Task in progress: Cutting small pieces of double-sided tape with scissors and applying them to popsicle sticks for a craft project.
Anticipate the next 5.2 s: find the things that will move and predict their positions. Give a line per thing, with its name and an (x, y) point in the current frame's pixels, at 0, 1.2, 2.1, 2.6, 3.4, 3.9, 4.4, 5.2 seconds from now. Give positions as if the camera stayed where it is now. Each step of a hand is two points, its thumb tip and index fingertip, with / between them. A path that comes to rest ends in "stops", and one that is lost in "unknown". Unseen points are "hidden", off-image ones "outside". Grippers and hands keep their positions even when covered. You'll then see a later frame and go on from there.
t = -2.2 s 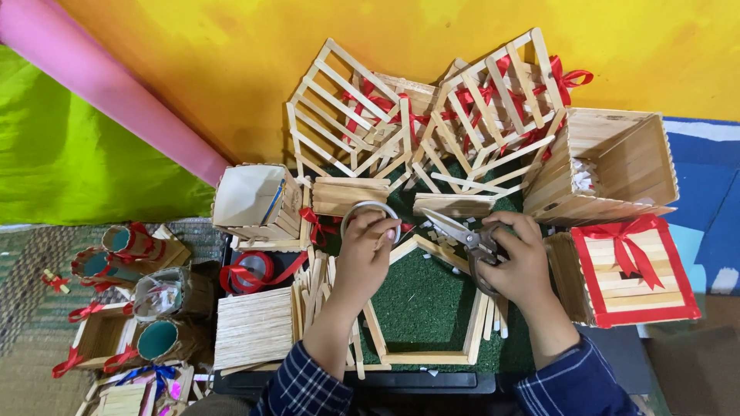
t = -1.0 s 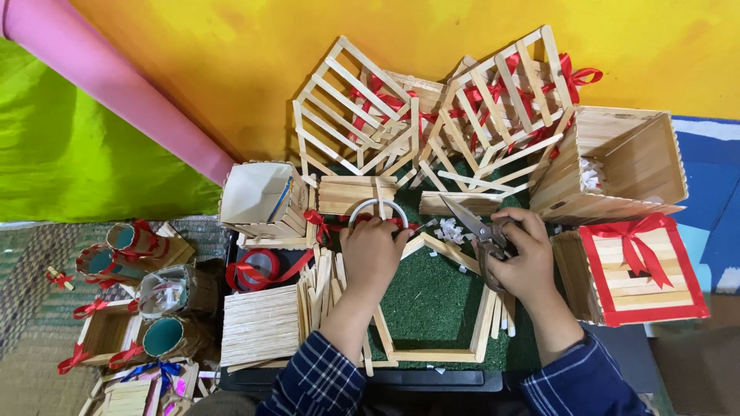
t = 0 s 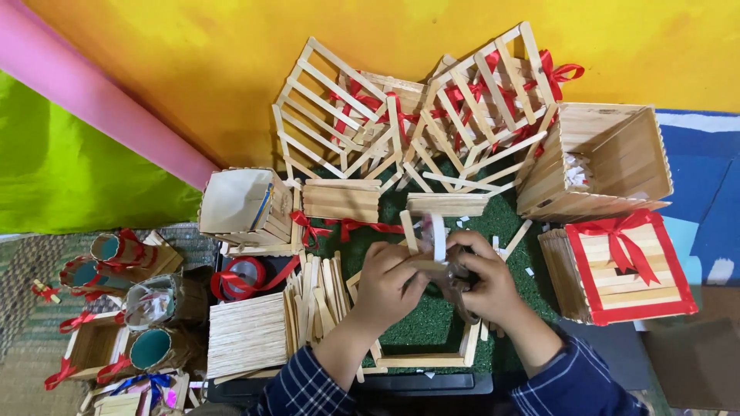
metal scissors: (456, 277) (460, 259) (456, 258) (476, 235) (480, 258) (486, 244) (441, 255) (438, 258)
white double-sided tape roll: (432, 239) (368, 225) (378, 229) (373, 233) (371, 243) stops
wooden popsicle stick: (410, 237) (345, 213) (358, 216) (388, 217) (430, 267) (412, 243) (325, 223) (339, 229)
left hand: (432, 267)/(433, 264) (364, 257)/(361, 255) (364, 268)/(358, 266) (378, 260)/(377, 261) (402, 282)/(406, 294) (430, 265)/(432, 240) (341, 223)/(345, 215) (360, 232)/(362, 226)
right hand: (433, 280)/(447, 273) (443, 302)/(457, 267) (447, 304)/(464, 274) (455, 264)/(476, 246) (459, 261)/(464, 255) (461, 254)/(464, 251) (455, 272)/(460, 257) (455, 276)/(457, 257)

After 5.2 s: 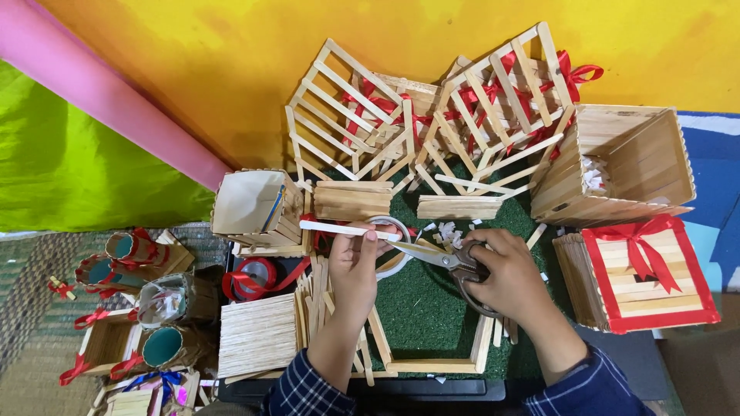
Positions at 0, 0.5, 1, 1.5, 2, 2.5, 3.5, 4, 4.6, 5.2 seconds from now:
metal scissors: (449, 261) (449, 262) (449, 262) (448, 260) (449, 261) (449, 261) (591, 355) (568, 377) (530, 314) (466, 227)
white double-sided tape roll: (383, 246) (383, 246) (383, 246) (383, 246) (383, 246) (383, 246) (383, 246) (383, 246) (378, 249) (375, 184)
wooden popsicle stick: (349, 231) (346, 230) (348, 230) (347, 230) (348, 232) (349, 226) (500, 294) (510, 309) hidden hidden
left hand: (370, 235)/(372, 228) (366, 233)/(366, 228) (366, 232)/(368, 227) (366, 233)/(367, 228) (387, 242)/(371, 231) (387, 237)/(366, 224) (509, 346)/(494, 283) (485, 315)/(476, 283) (384, 276)/(386, 263) (370, 223)/(371, 198)
right hand: (465, 280)/(468, 260) (467, 279)/(470, 261) (466, 278)/(468, 260) (465, 280)/(470, 262) (464, 280)/(468, 262) (465, 279)/(469, 258) (554, 354)/(552, 355) (541, 375)/(539, 370) (506, 318)/(509, 306) (447, 258)/(462, 237)

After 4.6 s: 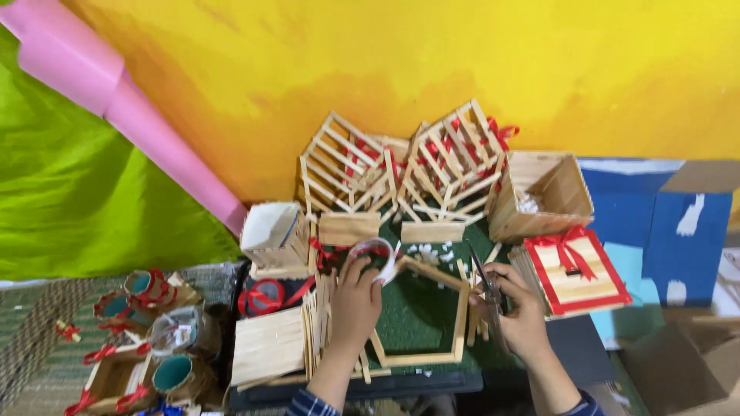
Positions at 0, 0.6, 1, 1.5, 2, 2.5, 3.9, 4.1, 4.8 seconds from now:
metal scissors: (489, 295) (438, 238) (430, 248) (429, 248) (429, 251) (430, 251) (444, 234) (442, 237) (437, 238)
white double-sided tape roll: (372, 261) (369, 207) (364, 216) (372, 216) (376, 217) (371, 219) (381, 255) stops
left hand: (378, 279)/(379, 271) (366, 234)/(367, 217) (354, 238)/(359, 223) (361, 238)/(369, 229) (363, 238)/(373, 232) (364, 237)/(370, 233) (331, 309)/(330, 303) (331, 302)/(328, 303) (387, 228)/(377, 207)
right hand: (472, 299)/(474, 291) (425, 261)/(437, 248) (420, 278)/(432, 259) (417, 278)/(421, 252) (419, 283)/(426, 255) (424, 276)/(433, 260) (431, 256)/(443, 232) (429, 257)/(441, 233) (428, 261)/(439, 237)

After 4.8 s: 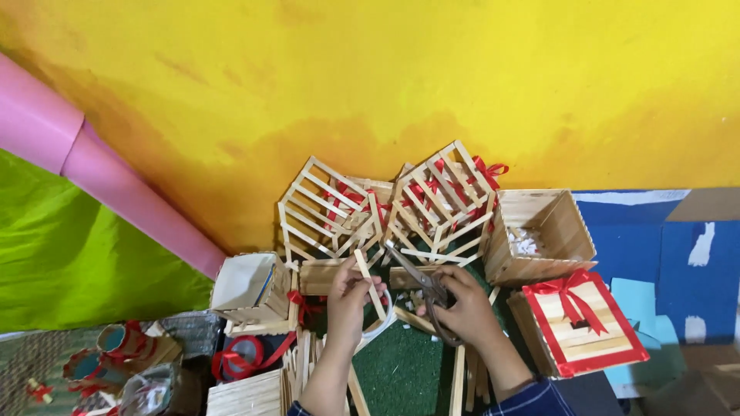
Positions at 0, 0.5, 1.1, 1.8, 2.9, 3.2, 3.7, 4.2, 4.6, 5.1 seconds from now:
metal scissors: (427, 285) (414, 299) (415, 299) (414, 307) (426, 297) (424, 299) (415, 301) (416, 302) (433, 291) (425, 293)
white double-sided tape roll: (369, 310) (369, 310) (369, 310) (369, 310) (352, 269) (347, 264) (358, 267) (357, 267) (348, 273) (362, 294)
wooden popsicle stick: (370, 284) (349, 289) (348, 295) (337, 311) hidden hidden hidden hidden hidden hidden
left hand: (369, 279)/(360, 255) (358, 293)/(362, 268) (358, 294)/(365, 273) (330, 277)/(333, 275) (355, 296)/(356, 289) (342, 289)/(347, 286) (348, 293)/(354, 290) (347, 293)/(353, 288) (352, 294)/(354, 290) (366, 310)/(370, 277)
right hand: (417, 313)/(430, 284) (424, 323)/(430, 301) (422, 321)/(429, 300) (422, 322)/(428, 305) (416, 331)/(418, 302) (411, 339)/(427, 311) (406, 351)/(426, 313) (410, 339)/(429, 314) (422, 315)/(439, 300) (414, 321)/(426, 296)

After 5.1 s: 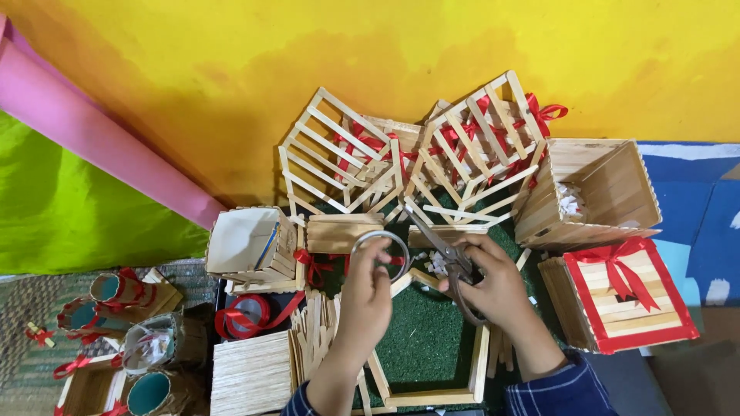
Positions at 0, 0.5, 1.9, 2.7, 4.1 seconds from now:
metal scissors: (452, 257) (441, 280) (431, 271) (431, 275) (528, 261)
wooden popsicle stick: hidden (393, 275) (331, 249) (332, 250) (489, 302)
left hand: (385, 276)/(390, 238) (400, 270)/(329, 244) (343, 245)/(348, 240) (371, 260)/(347, 248) (512, 335)/(501, 300)
right hand: (438, 288)/(452, 259) (430, 295)/(433, 286) (449, 292)/(451, 270) (449, 294)/(451, 276) (511, 239)/(523, 231)

